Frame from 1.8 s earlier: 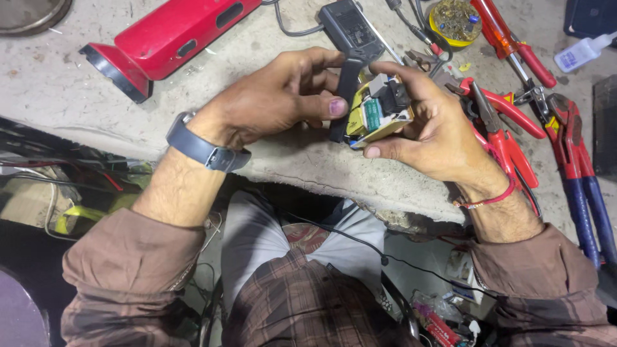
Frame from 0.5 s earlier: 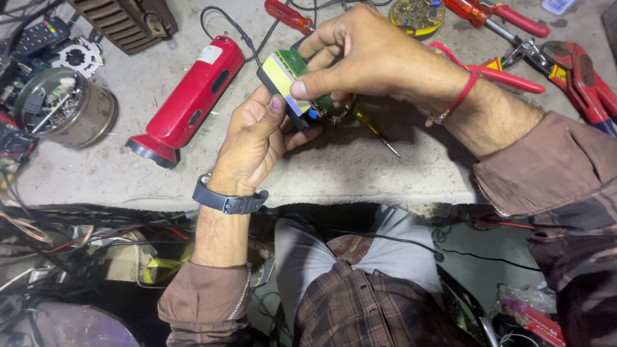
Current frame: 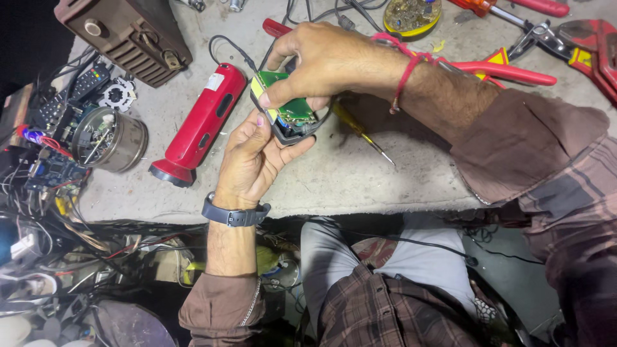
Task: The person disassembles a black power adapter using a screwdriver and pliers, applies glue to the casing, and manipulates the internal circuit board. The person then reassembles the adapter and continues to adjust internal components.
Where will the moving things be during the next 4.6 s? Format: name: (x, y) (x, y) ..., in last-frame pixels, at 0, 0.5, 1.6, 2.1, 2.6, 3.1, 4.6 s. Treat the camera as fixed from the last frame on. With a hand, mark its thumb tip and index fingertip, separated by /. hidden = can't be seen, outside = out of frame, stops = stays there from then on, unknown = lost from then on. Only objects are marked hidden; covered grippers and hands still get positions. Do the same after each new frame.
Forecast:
left hand: (261, 115)/(284, 98) (259, 111)/(276, 89) (257, 112)/(272, 89) (258, 113)/(270, 90) (260, 110)/(274, 85) (265, 109)/(276, 80) (257, 68)/(300, 58)
right hand: (270, 105)/(278, 78) (268, 99)/(271, 86) (277, 102)/(276, 81) (276, 103)/(274, 84) (279, 99)/(277, 73) (278, 99)/(277, 78) (287, 97)/(283, 46)

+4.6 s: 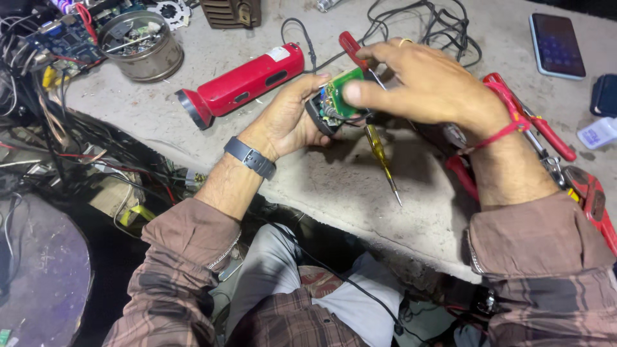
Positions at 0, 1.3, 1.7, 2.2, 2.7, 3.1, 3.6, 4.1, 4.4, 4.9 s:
black adapter casing half: (323, 115) (327, 90) (329, 92) (329, 87) (334, 88) (323, 82) (322, 83) (325, 80) (326, 85) (326, 86)
green adapter circuit board: (344, 96) (348, 82) (346, 85) (346, 81) (346, 85) (334, 80) (337, 77) (341, 75) (340, 79) (340, 83)
left hand: (332, 63)/(368, 76) (346, 119)/(345, 49) (347, 123)/(346, 52) (350, 123)/(340, 39) (343, 125)/(340, 46) (337, 128)/(336, 48) (336, 118)/(339, 45) (335, 122)/(337, 46) (338, 120)/(341, 48) (337, 130)/(340, 50)
right hand: (346, 100)/(358, 60) (363, 103)/(341, 57) (361, 104)/(335, 61) (359, 104)/(343, 64) (356, 111)/(339, 67) (340, 100)/(332, 67) (343, 101)/(339, 61) (345, 101)/(339, 70) (346, 103)/(340, 71) (345, 108)/(342, 72)

